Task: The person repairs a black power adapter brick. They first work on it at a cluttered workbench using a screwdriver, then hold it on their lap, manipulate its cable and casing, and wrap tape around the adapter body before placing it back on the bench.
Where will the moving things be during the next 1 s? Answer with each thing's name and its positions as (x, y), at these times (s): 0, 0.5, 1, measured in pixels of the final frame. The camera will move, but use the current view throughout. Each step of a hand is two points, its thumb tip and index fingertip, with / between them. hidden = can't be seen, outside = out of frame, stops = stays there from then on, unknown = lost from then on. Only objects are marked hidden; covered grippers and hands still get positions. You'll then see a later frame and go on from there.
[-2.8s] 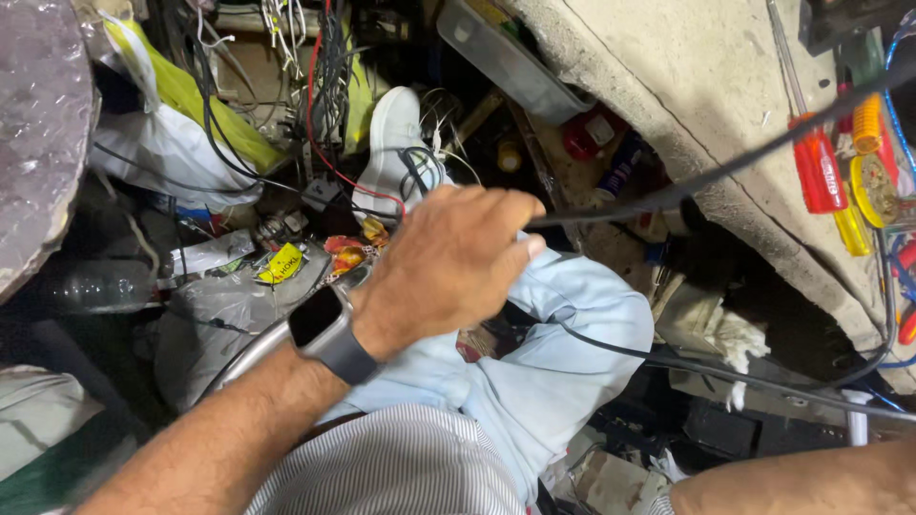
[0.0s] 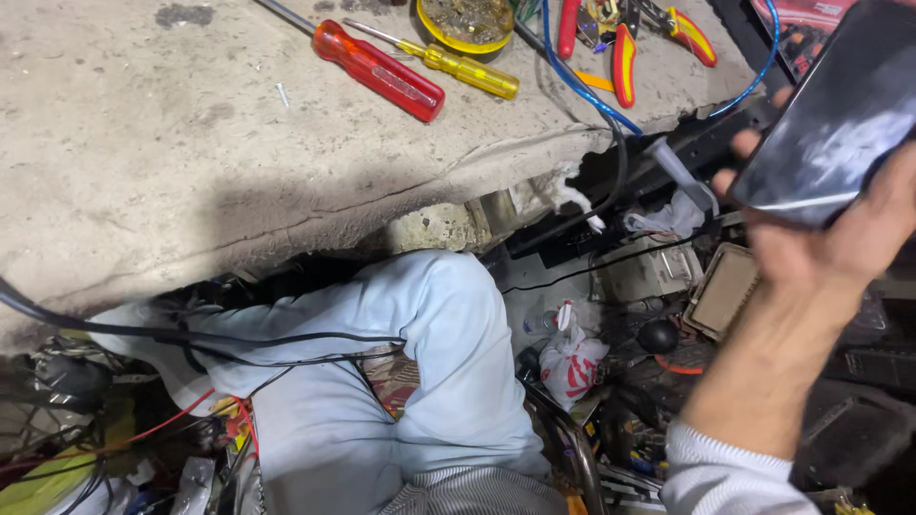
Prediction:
black smartphone: (837, 117) outside outside
right hand: outside/(813, 102) outside outside

